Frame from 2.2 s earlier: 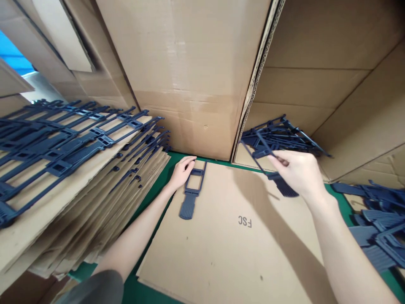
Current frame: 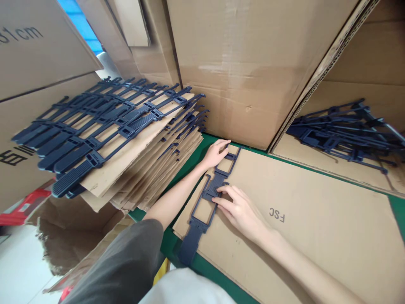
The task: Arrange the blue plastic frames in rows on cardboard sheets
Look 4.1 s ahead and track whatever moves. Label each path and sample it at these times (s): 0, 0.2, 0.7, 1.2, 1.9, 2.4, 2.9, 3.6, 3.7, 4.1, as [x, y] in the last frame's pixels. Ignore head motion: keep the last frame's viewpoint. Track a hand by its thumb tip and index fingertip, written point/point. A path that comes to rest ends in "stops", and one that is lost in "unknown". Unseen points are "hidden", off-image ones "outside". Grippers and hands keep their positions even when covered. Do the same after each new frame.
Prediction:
blue plastic frame: [200, 219] [200, 218] [198, 213] [199, 211] [197, 206] stops
blue plastic frame: hidden hidden hidden hidden hidden [369, 132] outside [287, 180] [272, 188] [282, 188]
right hand: [222, 204]/[213, 200] [221, 204]/[213, 198] [219, 202]/[212, 194] [218, 202]/[212, 192] [265, 168]/[260, 163] [381, 130]/[389, 126] outside [314, 184]/[305, 180] [300, 193]/[287, 189] [298, 185]/[280, 183]

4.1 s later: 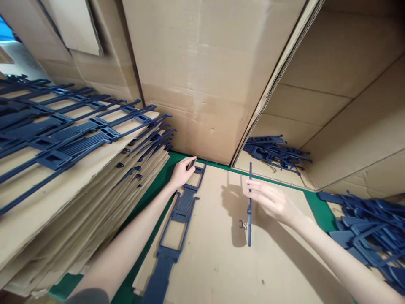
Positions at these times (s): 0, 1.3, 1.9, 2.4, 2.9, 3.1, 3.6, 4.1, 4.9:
blue plastic frame: [250, 205] [209, 191] stops
left hand: [193, 167]/[198, 158] [192, 167]/[198, 158] [191, 167]/[197, 158] [192, 168]/[199, 163] [191, 167]/[198, 165] [190, 164]/[197, 160] [196, 167]/[200, 161] [215, 188]/[212, 168] [208, 182]/[210, 167]
right hand: [260, 198]/[246, 198] [219, 193]/[210, 189] [219, 194]/[211, 191] [199, 268]/[186, 238] [193, 258]/[186, 226] [207, 220]/[200, 205] [214, 206]/[210, 197] [214, 203]/[210, 193] [270, 159]/[272, 153]

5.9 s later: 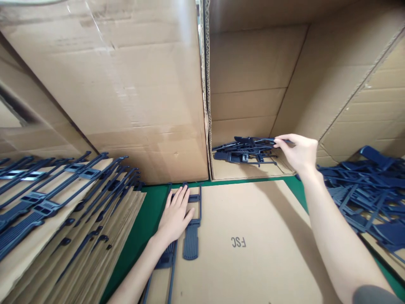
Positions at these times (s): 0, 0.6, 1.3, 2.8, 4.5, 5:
blue plastic frame: [254, 147] [225, 230] [233, 234] outside outside hidden
left hand: [193, 208]/[191, 190] [194, 209]/[191, 192] [195, 210]/[193, 193] [191, 212]/[193, 197] [187, 243]/[192, 215] [191, 299]/outside
right hand: [276, 140]/[275, 141] [244, 192]/[239, 191] [237, 215]/[233, 209] [208, 280]/[205, 287] [189, 248]/[185, 240] outside

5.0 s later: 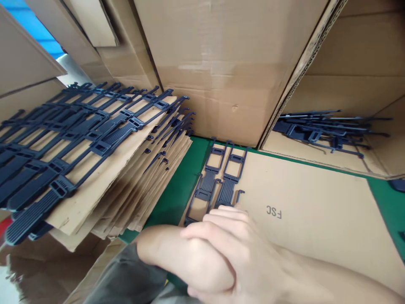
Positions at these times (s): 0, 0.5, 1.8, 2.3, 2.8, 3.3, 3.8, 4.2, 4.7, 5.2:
right hand: outside/[185, 240] [233, 188]/[218, 189] [237, 187]/[233, 179] [238, 187]/[234, 179] [235, 188]/[231, 179] [234, 189]/[230, 181] [234, 189]/[230, 181] [228, 202]/[220, 182] [225, 212]/[218, 188] [226, 212]/[217, 189]

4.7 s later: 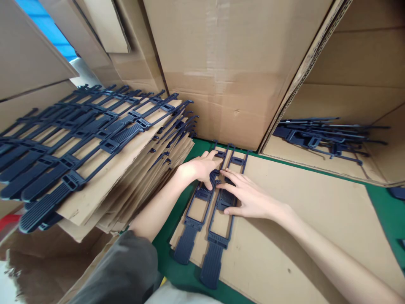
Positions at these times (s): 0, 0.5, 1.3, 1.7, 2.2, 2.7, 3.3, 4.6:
blue plastic frame: hidden [310, 140] [308, 138] [311, 141] [328, 140] [368, 132] [268, 184] [258, 177]
left hand: [213, 192]/[222, 162] [212, 191]/[221, 169] [246, 189]/[247, 161] [246, 197]/[245, 165] [241, 200]/[244, 173] unknown
right hand: [225, 213]/[218, 189] [225, 212]/[217, 190] [320, 145]/[323, 139] [319, 153]/[316, 153] [361, 140]/[357, 141] outside [275, 157]/[276, 162] [259, 165]/[255, 163]

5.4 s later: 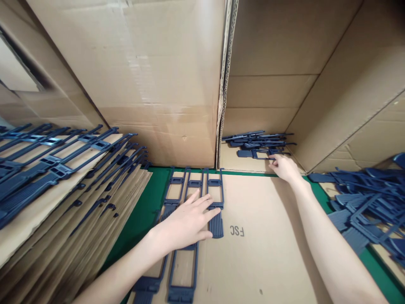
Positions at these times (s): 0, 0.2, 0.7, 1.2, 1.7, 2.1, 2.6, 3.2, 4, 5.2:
blue plastic frame: [258, 155] [257, 155] [255, 160] [230, 182] [216, 181] [220, 187] [228, 264] [219, 289] [221, 288] [215, 289]
left hand: [215, 234]/[222, 211] [213, 235]/[221, 212] [215, 231]/[223, 212] [215, 199]/[216, 174] [216, 190]/[217, 194] [223, 202]/[225, 204] [198, 218]/[200, 216] [205, 218]/[206, 218] [206, 217]/[209, 220] [205, 218]/[206, 218]
right hand: [272, 164]/[269, 158] [272, 163]/[269, 159] [269, 161]/[266, 161] [242, 163]/[239, 169] [234, 162]/[234, 158] [231, 169]/[231, 162] [231, 225]/[224, 221] [221, 236]/[217, 231] [235, 218]/[235, 218] [234, 217]/[236, 219]

